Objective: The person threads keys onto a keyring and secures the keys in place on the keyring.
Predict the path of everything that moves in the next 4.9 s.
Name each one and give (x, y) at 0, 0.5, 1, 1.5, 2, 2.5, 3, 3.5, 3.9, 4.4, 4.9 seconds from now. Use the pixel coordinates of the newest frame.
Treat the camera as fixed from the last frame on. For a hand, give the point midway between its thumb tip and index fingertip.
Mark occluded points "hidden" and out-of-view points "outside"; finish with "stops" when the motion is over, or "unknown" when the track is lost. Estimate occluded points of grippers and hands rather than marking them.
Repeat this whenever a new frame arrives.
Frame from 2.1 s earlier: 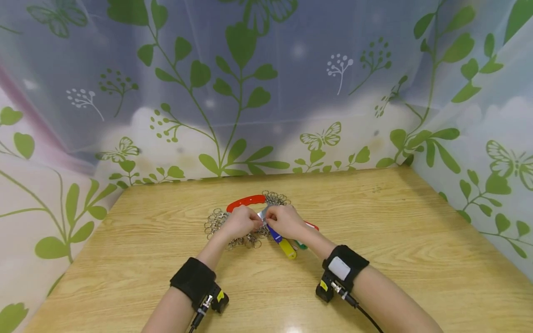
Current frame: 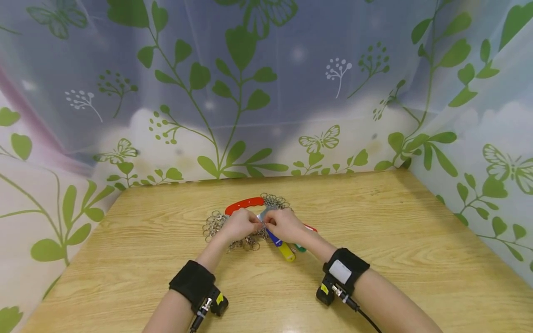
blue key tag with key: (274, 239) (274, 238) (273, 238) (274, 240) (274, 238) (273, 240) (275, 237) (274, 237) (274, 237) (273, 243) (272, 257)
left hand: (261, 226) (262, 226) (262, 225) (261, 225) (262, 225) (260, 223) (264, 225) (263, 224) (263, 224) (264, 228) (261, 240)
right hand: (265, 222) (265, 222) (264, 222) (264, 224) (264, 222) (262, 222) (267, 220) (265, 220) (266, 221) (265, 227) (266, 242)

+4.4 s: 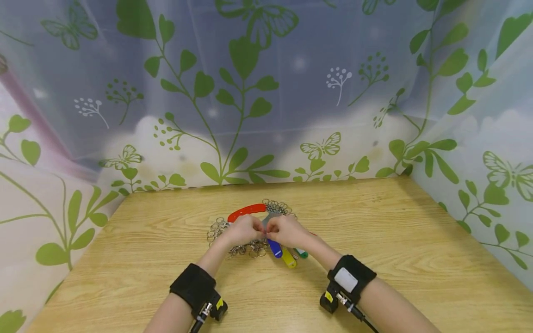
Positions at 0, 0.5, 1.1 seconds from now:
blue key tag with key: (275, 248) (273, 263) (270, 272)
left hand: (266, 233) (262, 245) (259, 242)
right hand: (266, 232) (268, 247) (266, 257)

